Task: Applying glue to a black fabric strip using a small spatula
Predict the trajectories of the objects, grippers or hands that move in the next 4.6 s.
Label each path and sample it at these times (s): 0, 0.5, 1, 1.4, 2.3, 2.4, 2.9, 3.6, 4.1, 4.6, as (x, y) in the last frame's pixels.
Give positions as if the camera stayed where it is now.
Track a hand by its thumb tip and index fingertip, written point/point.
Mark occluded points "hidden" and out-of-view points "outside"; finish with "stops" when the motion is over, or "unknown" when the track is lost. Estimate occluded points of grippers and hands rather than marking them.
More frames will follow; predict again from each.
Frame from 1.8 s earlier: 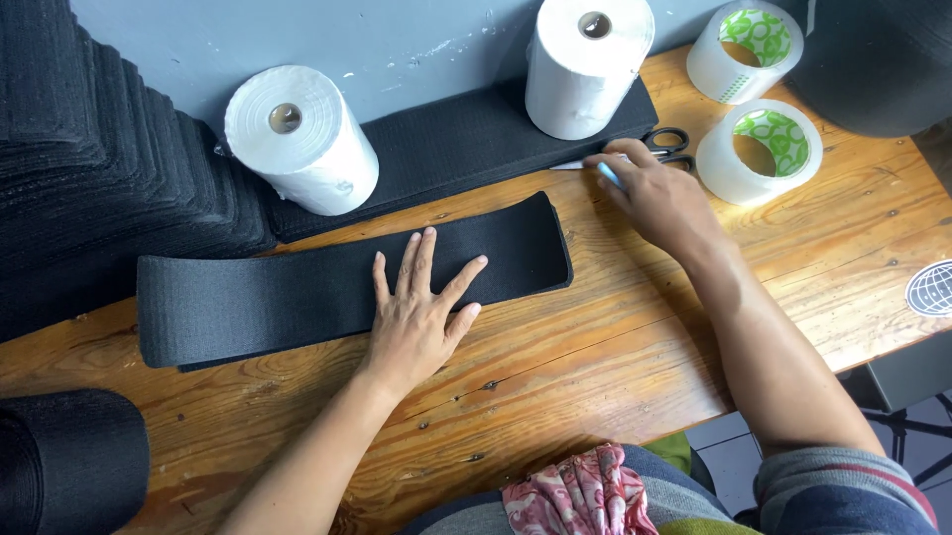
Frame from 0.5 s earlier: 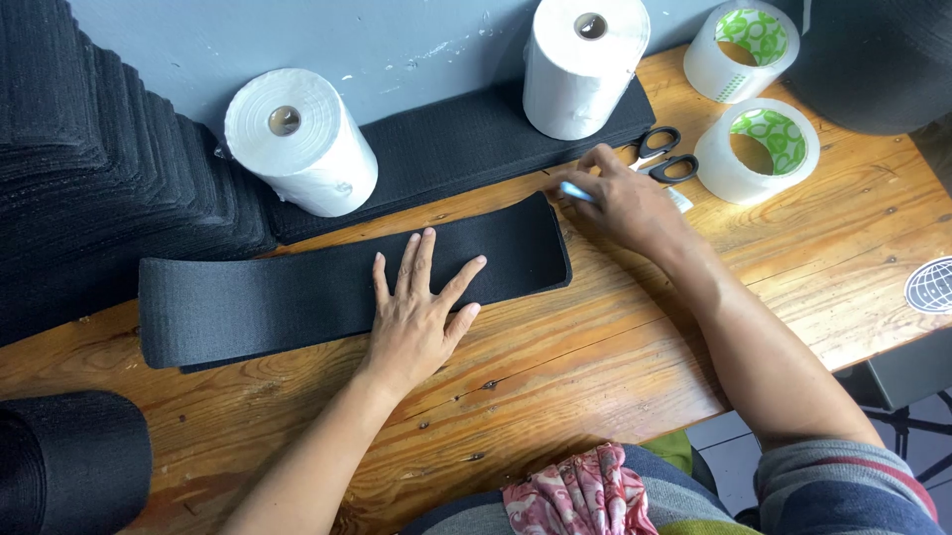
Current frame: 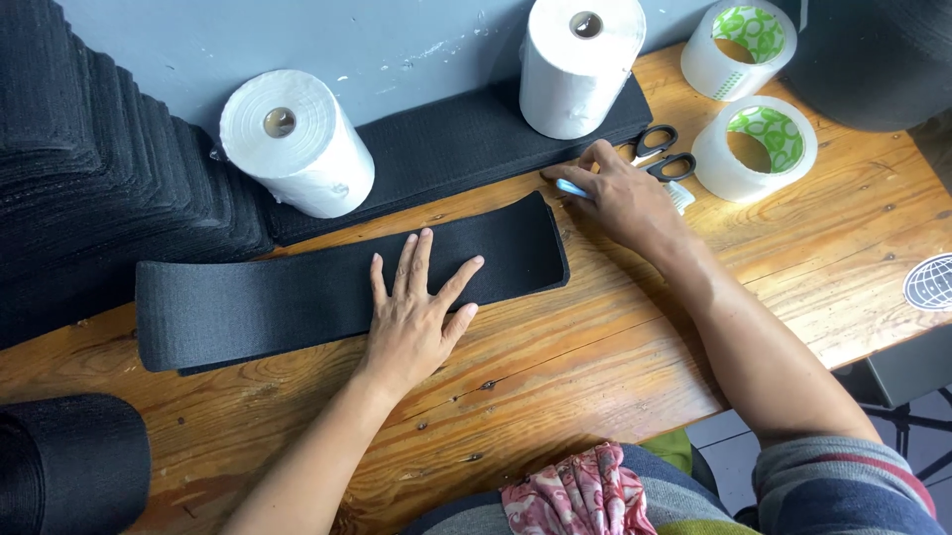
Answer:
light blue plastic brush: (580, 190) (607, 169) (596, 187) (580, 204) (662, 148) (634, 155) (616, 169) (643, 196) (636, 195) (628, 241)
black-handled scissors: (634, 162) (634, 166) (640, 160) (636, 163) (601, 161) stops
right hand: (572, 201)/(555, 177) (597, 188)/(605, 165) (583, 191)/(573, 175) (569, 212)/(557, 197) (679, 109)/(654, 136) (649, 117)/(631, 140) (624, 130)/(609, 158) (620, 150)/(626, 189) (643, 143)/(629, 180) (602, 214)/(616, 247)

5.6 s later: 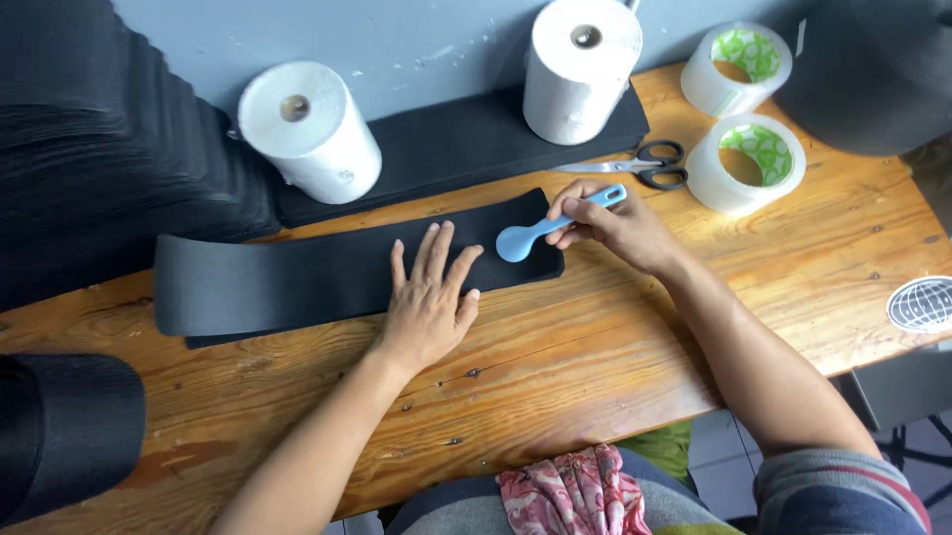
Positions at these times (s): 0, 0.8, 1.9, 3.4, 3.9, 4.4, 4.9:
light blue plastic brush: (556, 224) (596, 209) (579, 174) (595, 187) (603, 194) (619, 206) (644, 200)
right hand: (564, 205)/(552, 216) (597, 185)/(588, 200) (590, 158)/(577, 169) (605, 161)/(590, 180) (620, 158)/(599, 183) (632, 162)/(615, 197) (669, 139)/(643, 188)

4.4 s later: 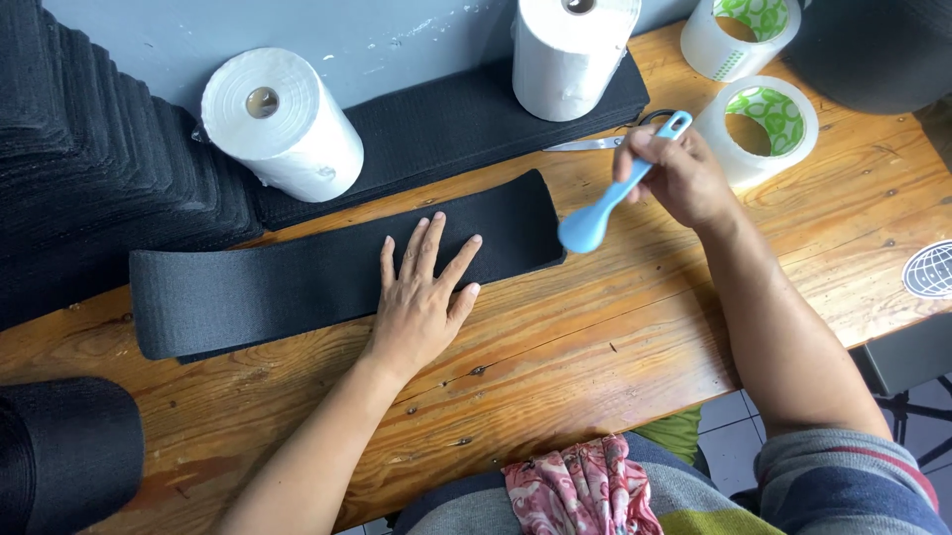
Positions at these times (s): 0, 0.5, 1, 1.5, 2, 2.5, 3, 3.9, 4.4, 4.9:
light blue plastic brush: (622, 186) (648, 178) (579, 185) (576, 164) (624, 191) (564, 198) (564, 183) (652, 160) (630, 179) (535, 178)
plain black fabric strip: (348, 270) (348, 270) (348, 270) (348, 270) (348, 270) (357, 270) (360, 269) (464, 241) stops
left hand: (474, 287)/(478, 241) (475, 287)/(479, 240) (475, 287)/(479, 239) (476, 287)/(480, 238) (474, 286)/(478, 238) (475, 285)/(479, 238) (477, 285)/(483, 239) (443, 286)/(434, 229) (420, 277)/(419, 225) (417, 281)/(409, 229)
right hand: (633, 138)/(616, 176) (674, 110)/(647, 165) (586, 150)/(570, 182) (592, 132)/(571, 157) (604, 143)/(603, 188) (538, 213)/(556, 184) (543, 199)/(552, 164) (638, 172)/(652, 163) (651, 109)/(617, 165) (550, 132)/(534, 159)

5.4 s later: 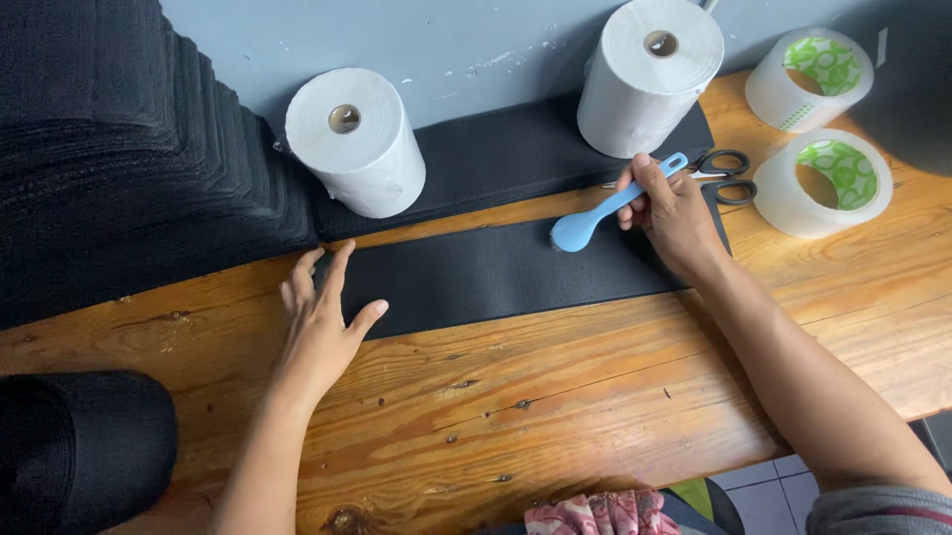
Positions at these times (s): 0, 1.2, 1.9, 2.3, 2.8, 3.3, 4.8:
light blue plastic brush: (614, 204) (504, 239) (498, 274) (702, 146) (708, 191) (709, 196) (792, 171)
plain black fabric strip: (518, 269) (520, 272) (526, 266) (514, 267) (512, 261) (501, 257) (521, 191)
left hand: (380, 303)/(350, 244) (386, 306)/(325, 244) (387, 308)/(322, 249) (376, 299)/(321, 254) (355, 294)/(328, 284) (342, 284)/(320, 268) (289, 273)/(278, 269)
right hand: (639, 154)/(615, 185) (518, 221)/(499, 230) (502, 255)/(490, 267) (662, 148)/(647, 182) (676, 210)/(712, 205) (680, 214)/(696, 207) (732, 185)/(737, 162)

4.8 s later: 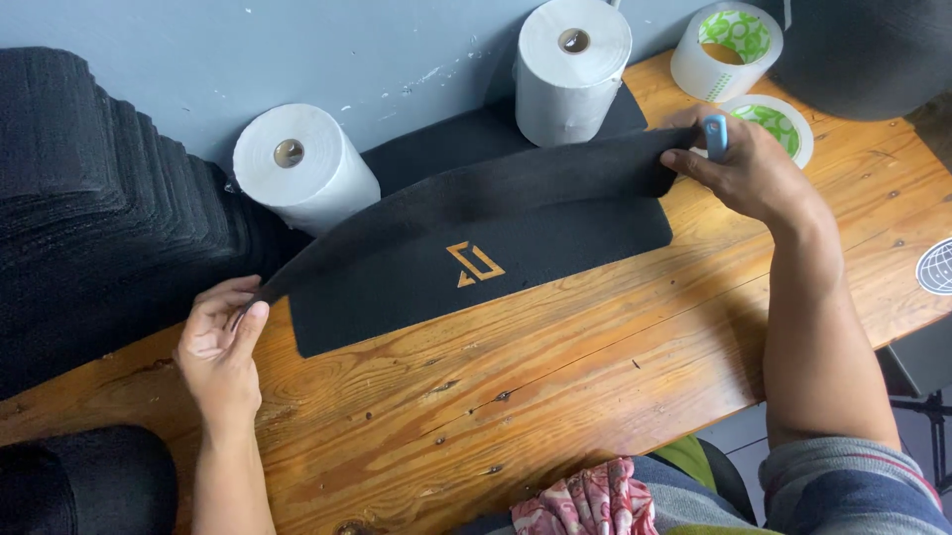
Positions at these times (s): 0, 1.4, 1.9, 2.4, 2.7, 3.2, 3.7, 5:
light blue plastic brush: (717, 138) (718, 154) (715, 159) (701, 162) (697, 167) (707, 161) (705, 157) (671, 181)
plain black fabric strip: (473, 193) (470, 225) (475, 237) (474, 238) (475, 240) (480, 247) (474, 238) (479, 262)
left hand: (259, 306)/(248, 304) (271, 310)/(225, 263) (283, 311)/(263, 302) (291, 310)/(276, 298) (287, 306)/(272, 285) (287, 311)/(268, 299) (284, 314)/(261, 291) (303, 316)/(289, 282)
right hand: (666, 159)/(667, 136) (664, 179)/(667, 116) (669, 177)/(701, 175) (664, 180)/(678, 174) (659, 182)/(673, 174) (668, 181)/(681, 172) (666, 175)/(687, 169) (649, 202)/(659, 166)

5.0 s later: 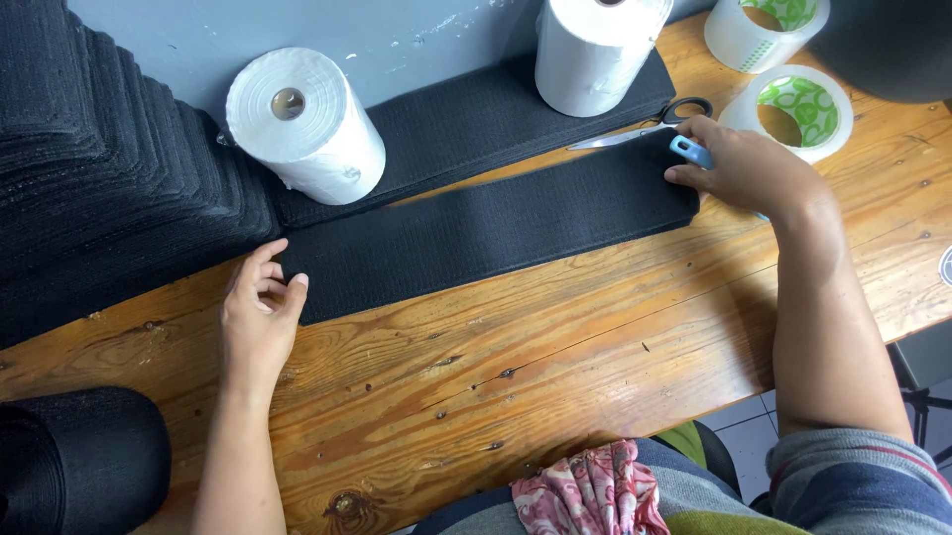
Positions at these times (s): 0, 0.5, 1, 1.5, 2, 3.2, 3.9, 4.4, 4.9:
light blue plastic brush: (696, 155) (687, 160) (641, 177) (648, 170) (653, 177) (681, 173) (637, 168) (607, 169) (554, 209)
plain black fabric strip: (488, 232) (489, 232) (462, 245) (471, 244) (451, 249) stops
left hand: (300, 281)/(286, 244) (294, 277)/(282, 241) (474, 306)/(471, 249) (514, 279)/(507, 216) (499, 279)/(495, 217) (502, 281)/(492, 222) (506, 297)/(468, 244) (496, 298)/(486, 239) (496, 301)/(476, 235)
right hand: (671, 176)/(683, 139) (669, 187)/(677, 144) (634, 201)/(636, 160) (637, 189)/(640, 145) (632, 196)/(640, 155) (731, 136)/(665, 152) (691, 113)/(647, 152) (655, 131)/(629, 153) (580, 207)/(556, 212)

